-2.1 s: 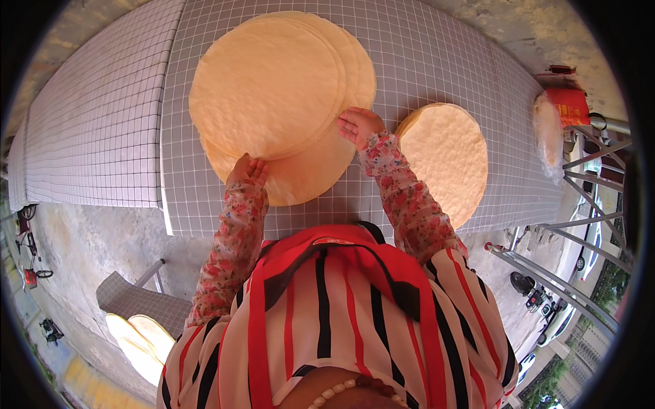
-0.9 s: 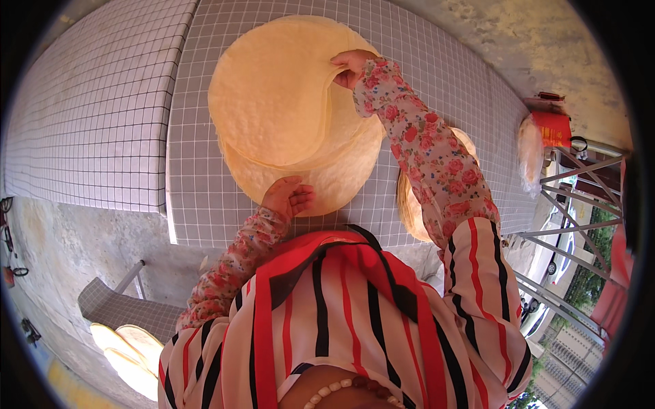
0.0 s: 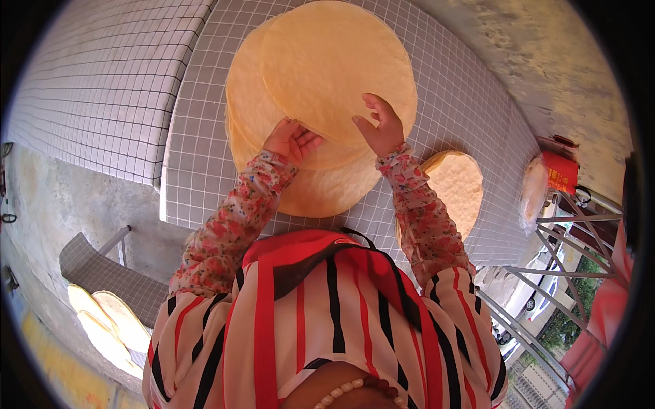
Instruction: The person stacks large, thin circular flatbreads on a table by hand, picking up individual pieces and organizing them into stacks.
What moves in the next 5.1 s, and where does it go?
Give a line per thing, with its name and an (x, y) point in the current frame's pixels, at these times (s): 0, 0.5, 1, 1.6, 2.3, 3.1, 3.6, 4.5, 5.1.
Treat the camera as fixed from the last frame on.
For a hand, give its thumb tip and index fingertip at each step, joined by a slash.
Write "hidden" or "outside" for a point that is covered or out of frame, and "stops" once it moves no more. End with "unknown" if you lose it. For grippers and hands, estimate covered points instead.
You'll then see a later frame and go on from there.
bunch of thin round flatbreads: (338, 72) (351, 31) (314, 84) (329, 19) (341, 60) (342, 24) (306, 86) (303, 87) (310, 131)
left hand: (296, 117)/(307, 112) (276, 152)/(275, 148) (283, 141)/(287, 141) (266, 151)/(260, 147) (301, 130)/(302, 132) (278, 157)/(278, 157) (276, 149)/(281, 153) (249, 187)/(241, 181) (270, 182)/(275, 179)
right hand: (359, 120)/(368, 99) (395, 42)/(384, 26) (303, 142)/(294, 129) (384, 59)/(370, 42) (371, 96)/(359, 84) (401, 49)/(395, 36) (313, 152)/(307, 139) (340, 160)/(337, 153) (323, 200)/(319, 193)

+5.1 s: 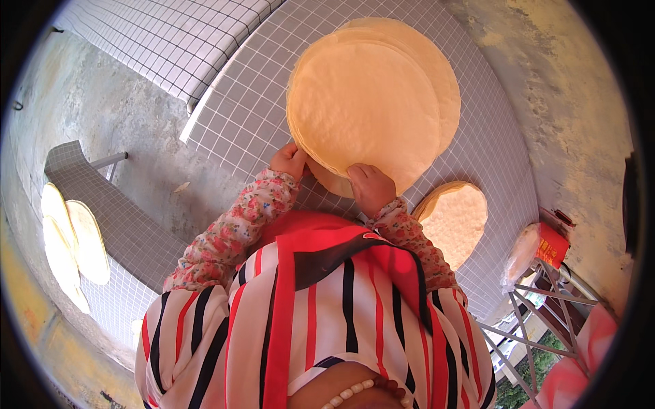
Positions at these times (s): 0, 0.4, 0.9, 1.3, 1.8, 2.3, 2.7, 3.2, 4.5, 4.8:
bunch of thin round flatbreads: (363, 112) (376, 124) (379, 130) (375, 129) (453, 123) (379, 116) (380, 115) (380, 114) (375, 115) (413, 140)
left hand: (306, 146)/(309, 147) (305, 139)/(311, 142) (296, 142)/(301, 136) (282, 111)/(287, 108) (306, 98)/(318, 78) (308, 124)/(301, 102) (302, 80)/(305, 76) (308, 74)/(308, 78) (293, 69)/(296, 69) (346, 59)/(346, 58)
right hand: (354, 179)/(353, 170) (341, 188)/(341, 175) (394, 201)/(383, 192) (404, 170)/(404, 161) (517, 151)/(515, 129) (441, 140)/(440, 132) (439, 140)/(442, 132) (440, 138)/(441, 132) (426, 148)/(432, 144) (454, 165)/(465, 155)

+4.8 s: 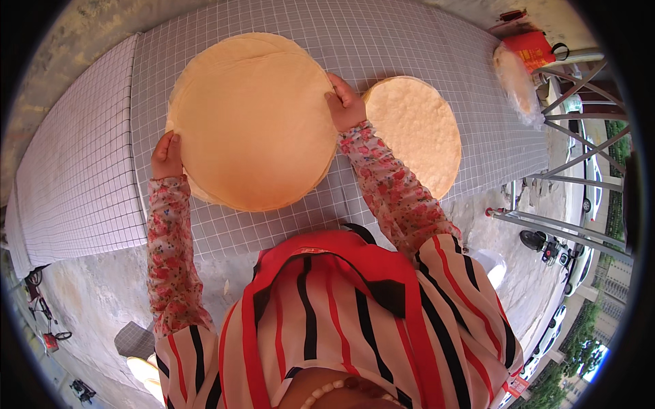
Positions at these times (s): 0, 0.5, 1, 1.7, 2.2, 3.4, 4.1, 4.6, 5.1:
bunch of thin round flatbreads: (256, 128) (436, 133) (415, 145) (410, 145) (400, 129) stops
bunch of thin round flatbreads: (246, 89) (246, 89) (246, 89) (246, 89) (246, 89) (248, 114) (246, 103) (254, 91) (260, 93)
left hand: (176, 135)/(181, 131) (372, 96)/(370, 94) (355, 133)/(352, 132) (352, 139)/(352, 141) (320, 150)/(313, 144) (200, 169)/(201, 169) (204, 151)/(209, 149) (206, 147)/(213, 146) (210, 152)/(207, 147)
right hand: (332, 94)/(331, 75) (486, 124)/(491, 108) (463, 133)/(466, 120) (456, 137)/(456, 125) (455, 128)/(459, 114) (238, 148)/(223, 130) (213, 23)/(186, 19) (208, 147)/(195, 136) (228, 121)/(218, 106)

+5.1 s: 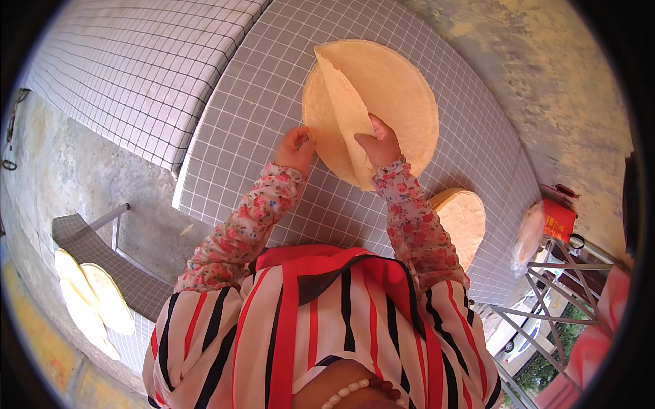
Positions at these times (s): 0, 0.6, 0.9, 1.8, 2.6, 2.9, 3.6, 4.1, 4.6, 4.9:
bunch of thin round flatbreads: (368, 110) (367, 116) (376, 108) (374, 130) (346, 139) (353, 147) (342, 140) (344, 140) (355, 144) (356, 147)
left hand: (312, 140)/(310, 131) (312, 124)/(300, 117) (321, 133)/(324, 136) (312, 70)/(336, 88) (285, 138)/(287, 131) (326, 208)/(324, 198) (284, 168)/(286, 164) (278, 168)/(287, 161) (305, 174)/(307, 165) (306, 173)/(309, 166)
right hand: (357, 135)/(356, 110) (489, 100)/(477, 69) (356, 148)/(343, 132) (372, 193)/(362, 175) (404, 181)/(394, 172) (430, 140)/(415, 132) (416, 143)/(414, 139) (420, 141)/(422, 137) (319, 191)/(325, 169) (349, 173)/(351, 163)

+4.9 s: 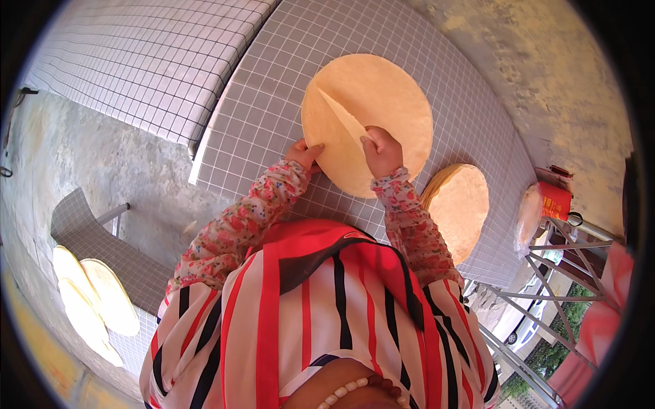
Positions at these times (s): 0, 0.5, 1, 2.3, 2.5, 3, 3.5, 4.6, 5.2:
left hand: (323, 145)/(324, 140) (312, 145)/(324, 140) (320, 148)/(323, 142) (318, 145)/(321, 144) (321, 146)/(323, 145) (318, 143)/(322, 145) (318, 145)/(320, 145) (307, 131)/(310, 126) (294, 77)/(303, 78)
right hand: (368, 138)/(369, 129) (341, 157)/(342, 149) (336, 166)/(337, 155) (456, 112)/(456, 100) (357, 166)/(357, 160) (345, 178)/(344, 171) (359, 202)/(355, 199) (391, 195)/(389, 180) (401, 172)/(397, 176)

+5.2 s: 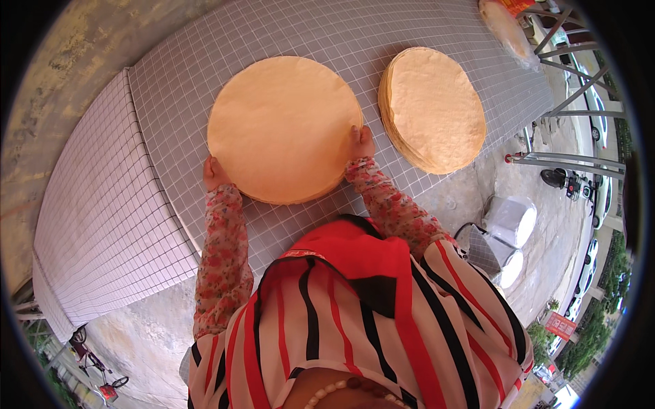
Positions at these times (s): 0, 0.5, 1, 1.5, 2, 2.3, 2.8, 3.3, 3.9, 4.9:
bunch of thin round flatbreads: (286, 129) (320, 118) (456, 97) (438, 106) (439, 107) (448, 108) (432, 108) stops
left hand: (210, 158)/(217, 149) (228, 134)/(231, 126) (402, 93)/(404, 88) (394, 122)/(392, 119) (414, 135)/(413, 133) (424, 125)/(424, 123) (399, 145)/(399, 143) (391, 135)/(381, 126) (382, 136)/(377, 123) (363, 120)/(347, 112)
right hand: (353, 127)/(355, 132) (394, 104)/(392, 81) (501, 102)/(498, 90) (480, 103)/(477, 93) (476, 99)/(472, 90) (483, 86)/(477, 78) (472, 99)/(467, 91) (491, 107)/(486, 101) (485, 112)/(475, 105) (488, 116)/(477, 108)

